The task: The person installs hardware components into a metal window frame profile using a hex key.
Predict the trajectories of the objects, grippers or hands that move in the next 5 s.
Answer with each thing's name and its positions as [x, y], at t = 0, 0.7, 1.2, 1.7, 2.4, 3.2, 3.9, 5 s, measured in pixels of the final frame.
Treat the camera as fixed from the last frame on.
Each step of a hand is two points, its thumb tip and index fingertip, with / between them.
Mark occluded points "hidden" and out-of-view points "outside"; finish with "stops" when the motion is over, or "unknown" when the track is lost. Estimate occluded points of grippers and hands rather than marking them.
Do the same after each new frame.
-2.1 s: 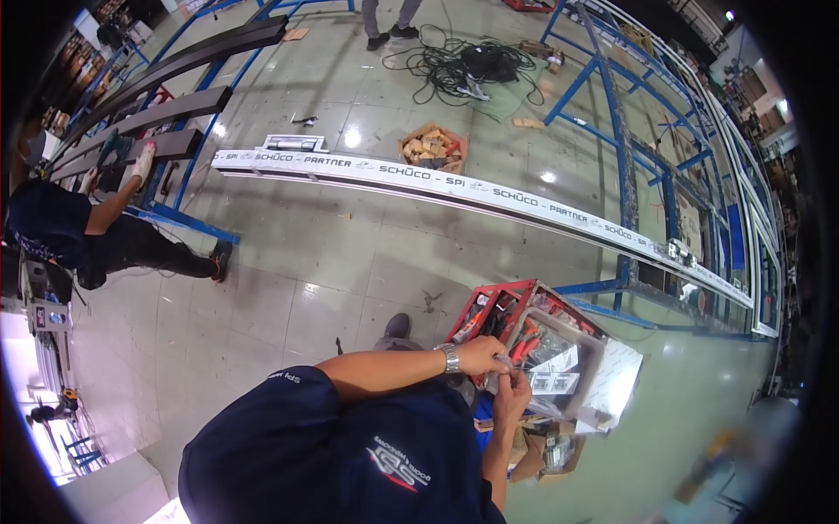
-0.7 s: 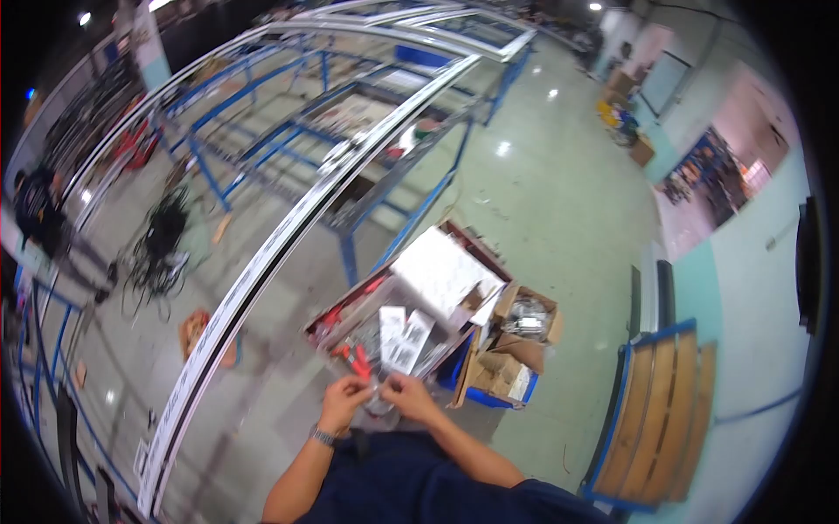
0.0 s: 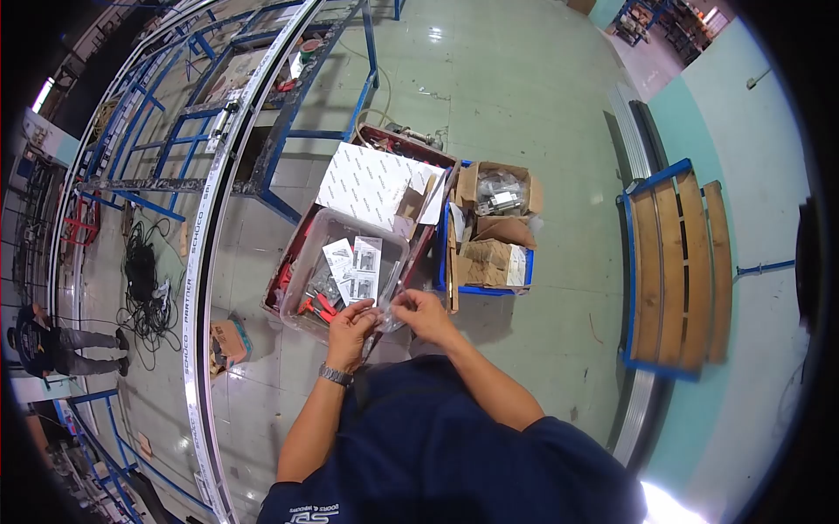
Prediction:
small clear plastic bag: [384, 318] [400, 226] hidden hidden hidden hidden hidden hidden
white labelled hardware packet: [366, 269] [366, 269] [366, 269] [369, 262] [371, 270] [371, 270] [360, 283] [349, 290]
left hand: [372, 315]/[371, 301] [309, 388]/[309, 384] [279, 459]/[282, 457] [270, 492]/[273, 490] [214, 431]/[218, 430] [208, 423]/[211, 424] [206, 416]/[209, 416] [250, 429]/[251, 431]
right hand: [394, 307]/[396, 306] [396, 210]/[395, 219] [327, 298]/[332, 297] [340, 281]/[352, 279] [320, 254]/[329, 252] [326, 251]/[337, 255] [363, 316]/[366, 312] [368, 287]/[370, 280]

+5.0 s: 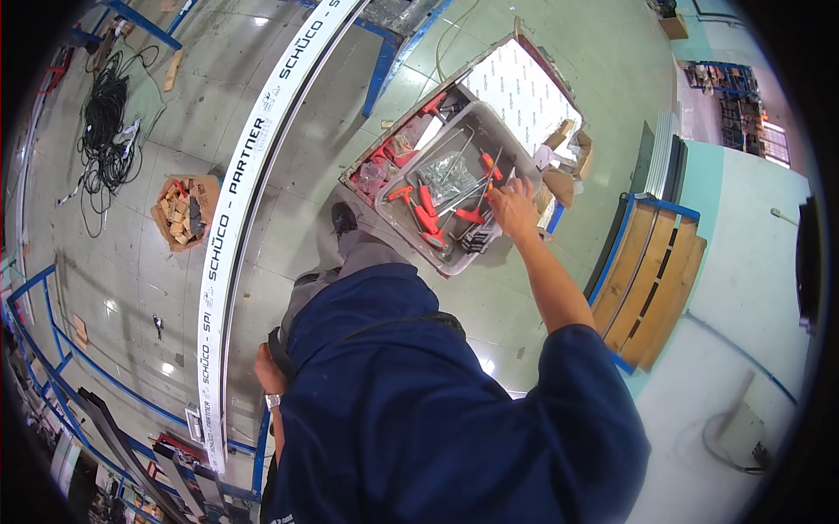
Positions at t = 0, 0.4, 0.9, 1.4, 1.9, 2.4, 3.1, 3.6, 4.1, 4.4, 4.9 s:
long steel hex key: [459, 200] [459, 200] [470, 192] [472, 200] [455, 185] [447, 190] [353, 224] [337, 246] [343, 310] [336, 319] [394, 247]
white labelled hardware packet: [505, 210] [493, 215] [484, 210] stops
small metal screw: hidden hidden hidden hidden hidden hidden [296, 256] [289, 272] [287, 324] [283, 330] [307, 284]
left hand: [272, 344]/[270, 345] [283, 340]/[282, 344] [283, 351]/[282, 348] [261, 323]/[263, 317] [286, 309]/[286, 303] [276, 319]/[274, 312] [285, 258]/[288, 250] [279, 270]/[282, 260] [282, 327]/[286, 313] [281, 333]/[286, 324] [307, 288]/[310, 272]
right hand: [491, 203]/[494, 196] [484, 188]/[485, 187] [492, 186]/[492, 180] [506, 192]/[501, 194] [483, 167]/[478, 169] [476, 174]/[472, 177] [413, 207]/[402, 204] [396, 229]/[385, 225] [399, 318]/[393, 305] [388, 330]/[382, 317] [446, 253]/[439, 247]

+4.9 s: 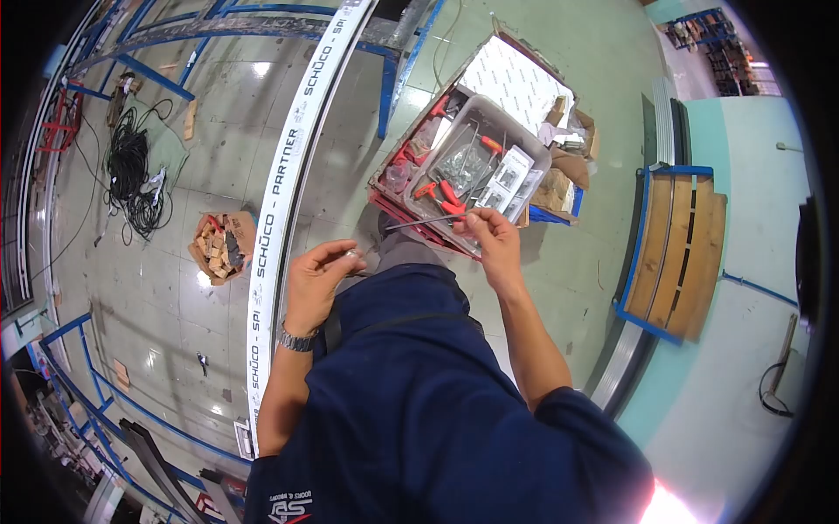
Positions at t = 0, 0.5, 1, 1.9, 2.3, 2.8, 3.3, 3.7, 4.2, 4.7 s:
long steel hex key: [426, 221] hidden hidden hidden hidden [279, 463] [234, 424] [233, 448] [243, 451] [255, 461]
silver metal hinge assembly: [243, 439] [243, 439] [243, 439] [243, 439] [243, 439] [243, 439] [246, 437] [243, 469] [246, 475] [243, 484]
white labelled hardware packet: hidden [494, 189] [490, 170] [472, 176] stops
white labelled hardware packet: [505, 181] [515, 166] [521, 193] hidden hidden hidden hidden hidden hidden hidden
left hand: [352, 256]/[353, 244] [272, 195]/[271, 191] [274, 202]/[271, 200] [264, 210]/[263, 204] [260, 321]/[263, 306] [275, 476]/[271, 469] [226, 446]/[233, 444] [222, 474]/[229, 468] [245, 483]/[243, 480] [257, 491]/[250, 493]
right hand: [473, 217]/[465, 215] [504, 164]/[524, 167] [484, 182]/[495, 172] [501, 176]/[512, 176] [429, 144]/[421, 133] [282, 462]/[275, 460] [233, 429]/[237, 413] [245, 455]/[229, 441] [263, 456]/[237, 452] [264, 464]/[249, 461]

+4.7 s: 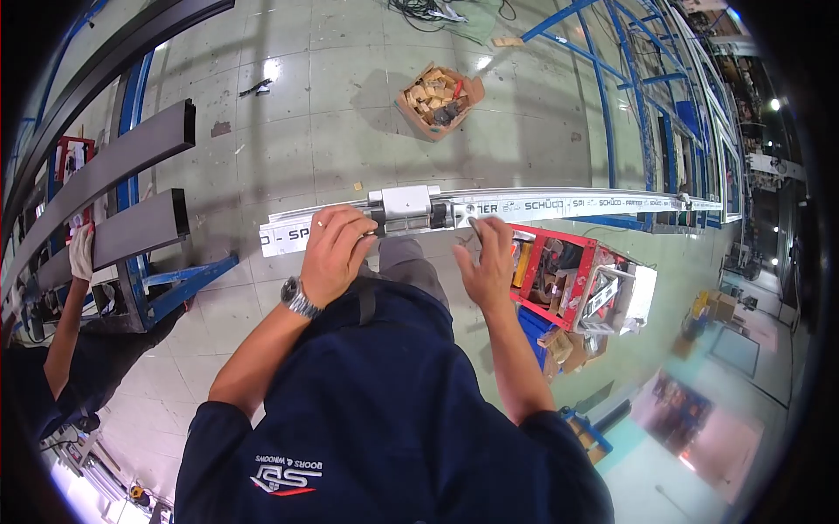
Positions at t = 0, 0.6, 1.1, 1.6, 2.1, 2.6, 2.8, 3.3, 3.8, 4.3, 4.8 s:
long steel hex key: [475, 228] [411, 256] [391, 248] [374, 242] [374, 240] [370, 244] [372, 242] [366, 241] [369, 240] [361, 245] [365, 246]
left hand: [371, 237]/[370, 224] [401, 253]/[407, 242] [438, 236]/[446, 217] [335, 257]/[323, 249] [333, 262]/[333, 259] [330, 251]/[326, 246] [333, 255]/[333, 248] [334, 268]/[331, 260] [336, 255]/[329, 248] [325, 256]/[328, 260] [339, 265]/[337, 254]
right hand: [461, 242]/[476, 219] [414, 268]/[414, 260] [413, 240]/[397, 247] [422, 228]/[402, 231] [420, 226]/[404, 234] [416, 229]/[402, 231] [419, 228]/[404, 230] [411, 226]/[401, 231] [413, 225]/[401, 228] [410, 230]/[400, 227] [404, 229]/[393, 226]

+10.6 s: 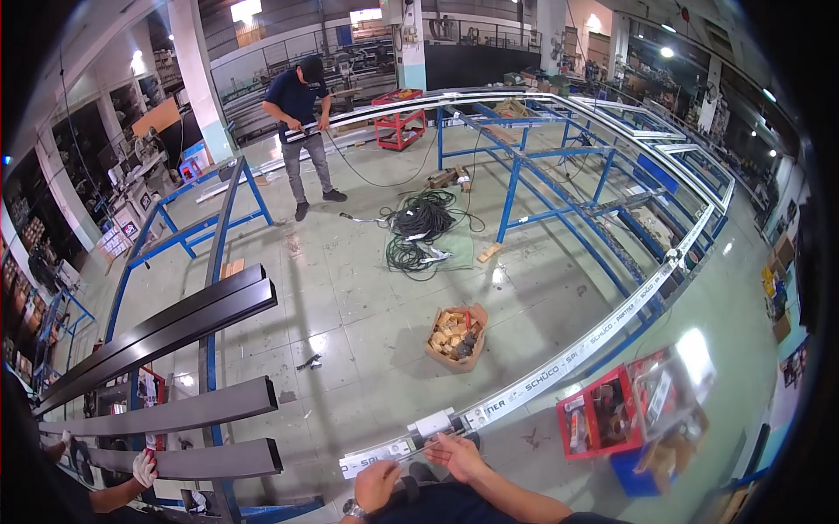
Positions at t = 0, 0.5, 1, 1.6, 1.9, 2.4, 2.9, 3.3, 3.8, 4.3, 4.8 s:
long steel hex key: [412, 455] [414, 458] [416, 455] [412, 452] [412, 454] [413, 451] [423, 453] [485, 414] [470, 390] [455, 394] hidden
left hand: [402, 471]/[396, 467] [400, 464]/[399, 470] [399, 467]/[408, 474] [402, 468]/[402, 473] [402, 468]/[399, 472] [403, 466]/[396, 465] [395, 475]/[386, 464] [390, 459]/[392, 441] [391, 436]/[394, 425] [408, 424]/[397, 415] [414, 443]/[403, 424]
right hand: [442, 437]/[434, 439] [442, 439]/[433, 440] [443, 437]/[434, 438] [441, 435]/[432, 440] [441, 435]/[432, 439] [442, 435]/[433, 438] [455, 426]/[448, 431] [487, 422]/[480, 403] [473, 402]/[476, 404] [458, 409]/[454, 397] [469, 423]/[459, 404]

